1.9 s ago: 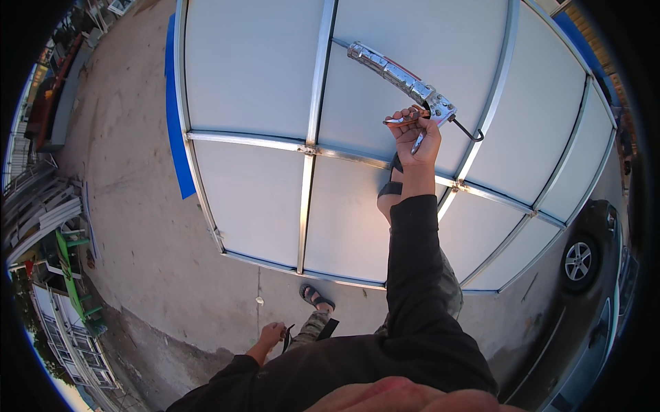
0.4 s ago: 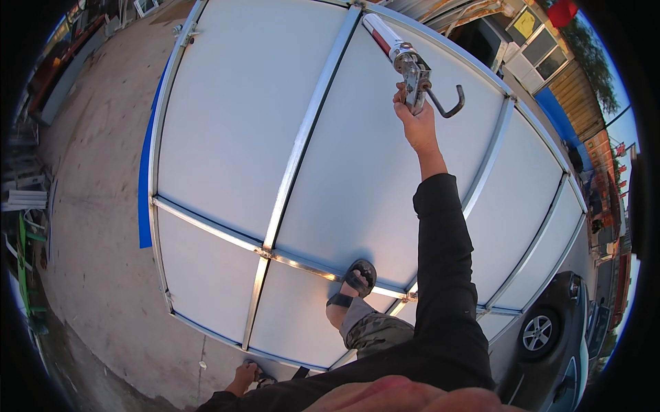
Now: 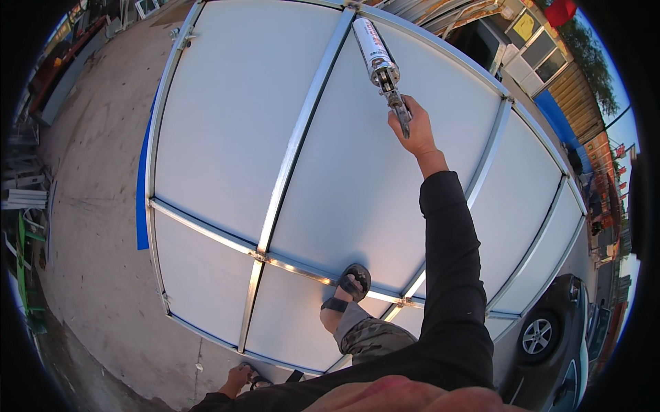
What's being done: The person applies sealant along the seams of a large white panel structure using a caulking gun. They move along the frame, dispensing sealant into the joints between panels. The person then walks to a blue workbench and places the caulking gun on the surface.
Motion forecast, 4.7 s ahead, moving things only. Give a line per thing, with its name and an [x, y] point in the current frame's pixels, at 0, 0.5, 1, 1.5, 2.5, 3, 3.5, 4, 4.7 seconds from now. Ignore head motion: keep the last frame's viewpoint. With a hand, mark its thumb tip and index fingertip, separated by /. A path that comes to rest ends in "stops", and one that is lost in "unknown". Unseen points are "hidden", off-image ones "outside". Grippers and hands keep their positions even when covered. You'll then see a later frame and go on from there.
metal caulking gun with sealant cartridge: [382, 64] [415, 80] [469, 118] [501, 147] [472, 144] [477, 141] [476, 141] [471, 105] [476, 104]
left hand: [248, 365]/[252, 372] [242, 364]/[245, 371] [237, 360]/[239, 367] [236, 355]/[236, 362] [237, 357]/[239, 365] [239, 358]/[241, 365] [237, 356]/[238, 364] [226, 351]/[229, 358] [215, 362]/[218, 369]
right hand: [393, 112]/[396, 100] [417, 129]/[420, 121] [463, 161]/[463, 159] [487, 186]/[490, 180] [478, 187]/[482, 179] [480, 186]/[487, 178] [478, 186]/[485, 177] [441, 130]/[452, 133] [435, 117]/[445, 125]

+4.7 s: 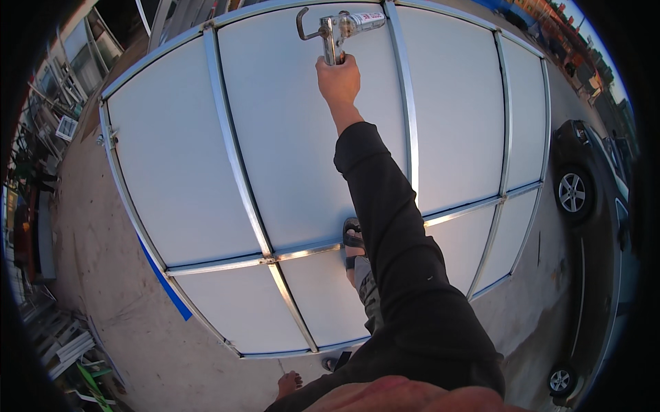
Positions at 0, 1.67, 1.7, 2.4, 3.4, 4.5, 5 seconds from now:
metal caulking gun with sealant cartridge: [349, 25] [377, 190] [378, 194] [379, 239] [393, 206] [432, 199] [345, 278]
left hand: [291, 371]/[298, 375] [283, 410]/outside [283, 411]/outside outside [323, 403]/[329, 406] [320, 403]/[327, 405] [292, 262]/[307, 251]
right hand: [320, 60]/[336, 60] [350, 223]/[359, 226] [351, 228]/[359, 230] [355, 268]/[363, 267] [393, 196]/[407, 209] [457, 214]/[450, 222] [417, 298]/[396, 293]

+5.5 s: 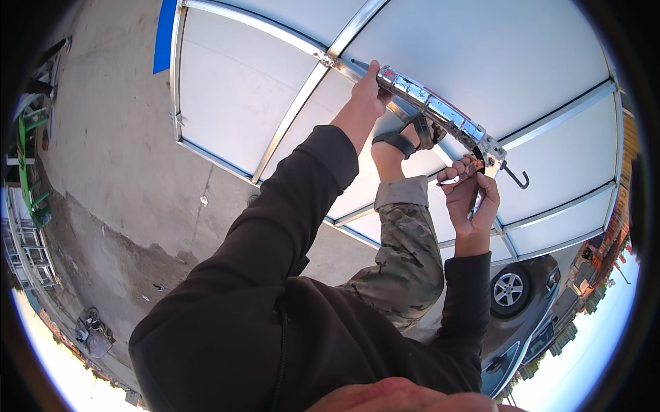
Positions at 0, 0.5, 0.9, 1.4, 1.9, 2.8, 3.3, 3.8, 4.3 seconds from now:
metal caulking gun with sealant cartridge: [443, 114] [426, 92] [430, 87] [437, 99] [433, 77] [482, 82] [502, 109] [510, 129] [522, 156]
left hand: [371, 63]/[382, 70] [353, 59]/[368, 63] [352, 62]/[368, 64] [366, 67]/[383, 68] [355, 76]/[367, 84] [255, 235]/[263, 232] [259, 236]/[263, 235] [263, 231]/[265, 230] [262, 227]/[263, 226]
right hand: [482, 176]/[468, 160] [459, 128]/[445, 121] [472, 122]/[455, 119] [482, 156]/[465, 136] [469, 118]/[456, 113] [516, 105]/[503, 114] [537, 133]/[524, 143] [543, 153]/[533, 163] [545, 179]/[537, 190]

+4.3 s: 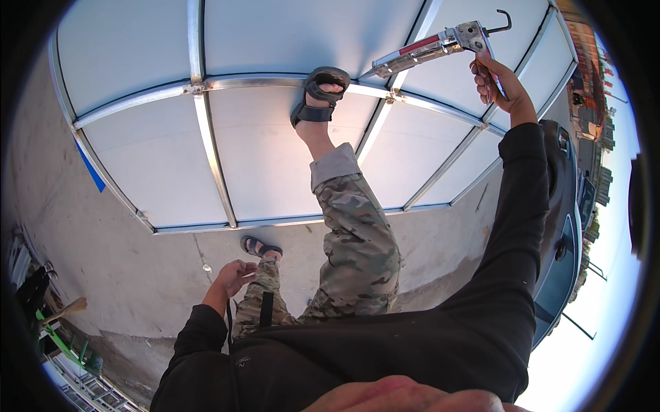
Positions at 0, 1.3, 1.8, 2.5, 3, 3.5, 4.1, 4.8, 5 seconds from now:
metal caulking gun with sealant cartridge: [435, 46] [525, 18] [421, 1] hidden hidden hidden hidden [179, 315] [204, 311]
left hand: [243, 269]/[243, 268] [277, 59]/[306, 63] unknown
right hand: [479, 53]/[479, 71] [542, 132]/[523, 99] [436, 162]/[432, 87] unknown

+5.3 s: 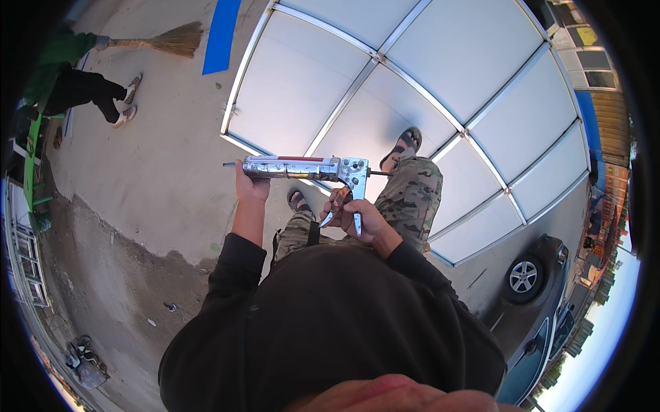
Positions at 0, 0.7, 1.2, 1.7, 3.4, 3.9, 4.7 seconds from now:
metal caulking gun with sealant cartridge: [307, 168] [274, 204] [265, 228] [268, 222] [235, 224] [213, 208] [182, 142]
left hand: [235, 163]/[250, 155] [213, 185]/[225, 183] [206, 194]/[217, 194] [225, 185]/[230, 186] [197, 217]/[200, 219] [179, 206]/[184, 207] [156, 143]/[165, 141]
right hand: [348, 207]/[333, 198] [305, 237]/[297, 239] [287, 269]/[282, 265] [275, 273]/[276, 261] [268, 239]/[256, 240] [242, 218]/[237, 224] [206, 144]/[199, 150]

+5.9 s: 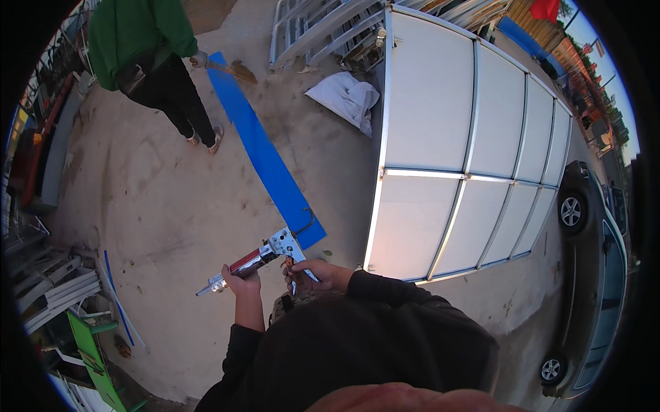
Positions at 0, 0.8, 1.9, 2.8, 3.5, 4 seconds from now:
metal caulking gun with sealant cartridge: [258, 257] [347, 138] [352, 163] [332, 158] stops
left hand: [223, 265]/[232, 261] [262, 122]/[265, 123] [365, 70]/[368, 76] [390, 45]/[401, 64] stops
right hand: [293, 269]/[287, 268] [338, 161]/[340, 166] [343, 157]/[344, 170] [326, 149]/[328, 162] stops

